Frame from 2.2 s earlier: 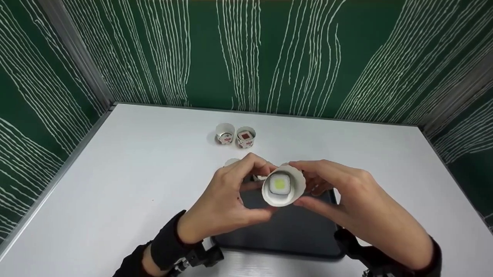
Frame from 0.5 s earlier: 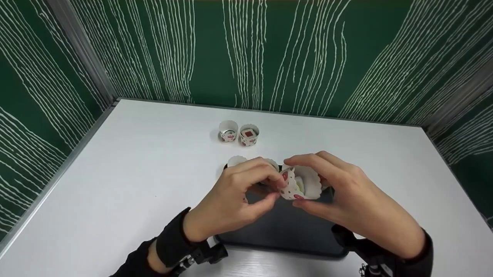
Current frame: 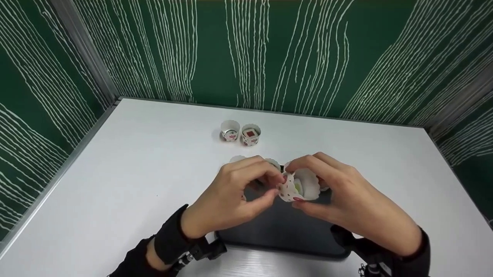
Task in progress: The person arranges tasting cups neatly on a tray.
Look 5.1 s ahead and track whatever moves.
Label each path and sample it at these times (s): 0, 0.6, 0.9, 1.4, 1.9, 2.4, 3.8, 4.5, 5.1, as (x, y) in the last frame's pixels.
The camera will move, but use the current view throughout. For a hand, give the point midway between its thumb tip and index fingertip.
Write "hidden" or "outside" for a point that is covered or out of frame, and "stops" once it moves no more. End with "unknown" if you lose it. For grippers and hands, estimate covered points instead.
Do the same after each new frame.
paper cup with green-centered sushi: (299, 185) (284, 185) (273, 187) (265, 193) (263, 199) stops
left hand: (288, 186) (271, 173) (270, 172) (271, 171) (270, 171) (270, 171) (270, 171) (265, 159) (252, 139)
right hand: (300, 187) (286, 186) (274, 185) (264, 187) (267, 199) (267, 200) (265, 193) (284, 188) (308, 183)

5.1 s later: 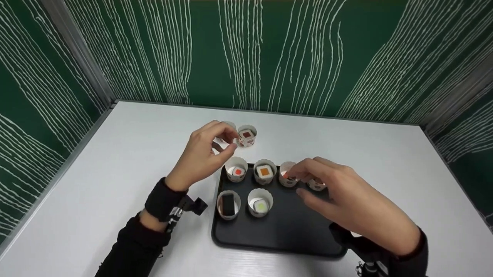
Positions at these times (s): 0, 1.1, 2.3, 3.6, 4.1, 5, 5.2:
paper cup with round pink-and-green-centered sushi: (227, 130) (227, 130) (228, 131) (217, 132) (212, 133) (219, 129) (223, 134)
left hand: (246, 140) (236, 125) (237, 129) (228, 130) (226, 130) (237, 129) (243, 132)
right hand: (302, 184) (306, 184) (302, 184) (301, 182) (302, 182) (302, 173) (303, 172)

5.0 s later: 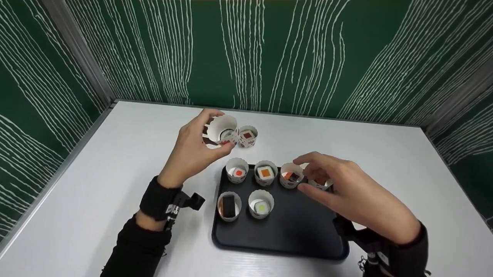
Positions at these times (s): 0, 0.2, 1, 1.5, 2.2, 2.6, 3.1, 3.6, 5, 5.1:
paper cup with round pink-and-green-centered sushi: (223, 130) (229, 134) (254, 154) (274, 174) (282, 174) (285, 171) (288, 169) (294, 178) (293, 206) (292, 206)
left hand: (239, 129) (245, 133) (270, 152) (284, 172) (288, 177) (285, 170) (282, 171) (287, 177) (277, 167) (277, 166)
right hand: (304, 175) (305, 173) (307, 169) (303, 172) (299, 177) (299, 173) (298, 171) (295, 178) (301, 206) (299, 207)

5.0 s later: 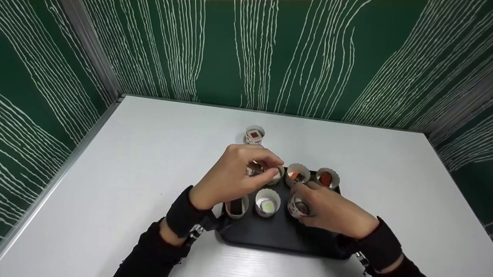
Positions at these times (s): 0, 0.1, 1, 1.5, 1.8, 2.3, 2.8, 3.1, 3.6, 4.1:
left hand: (288, 167) (288, 167) (287, 166) (284, 164) (282, 162) (275, 158) (269, 138) (268, 127) (267, 130) (266, 132)
right hand: (307, 206) (305, 207) (300, 202) (307, 198) (315, 194) (328, 198) (343, 204) (348, 202) stops

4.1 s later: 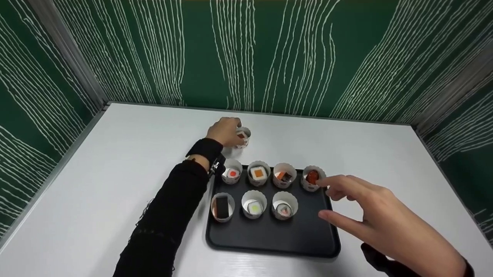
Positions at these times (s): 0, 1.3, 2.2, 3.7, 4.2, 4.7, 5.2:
paper cup with square dark-red-centered sushi: (241, 138) (232, 139) (223, 136) (274, 195) (286, 207) (290, 201) (295, 197)
left hand: (251, 133) (244, 137) (236, 134) (290, 192) (304, 204) (300, 197) (296, 193)
right hand: (329, 201) (328, 202) (325, 194) (315, 193) (307, 202) (310, 199) (308, 199)

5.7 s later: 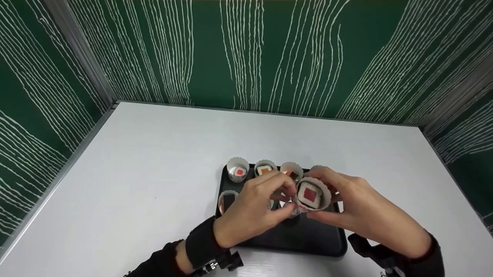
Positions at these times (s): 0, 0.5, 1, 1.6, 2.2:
paper cup with square dark-red-centered sushi: (312, 195) (313, 197) (315, 200) (324, 208) (320, 211)
left hand: (304, 199) (306, 200) (309, 203) (287, 184) (286, 182)
right hand: (315, 197) (314, 200) (314, 201) (328, 207) (323, 211)

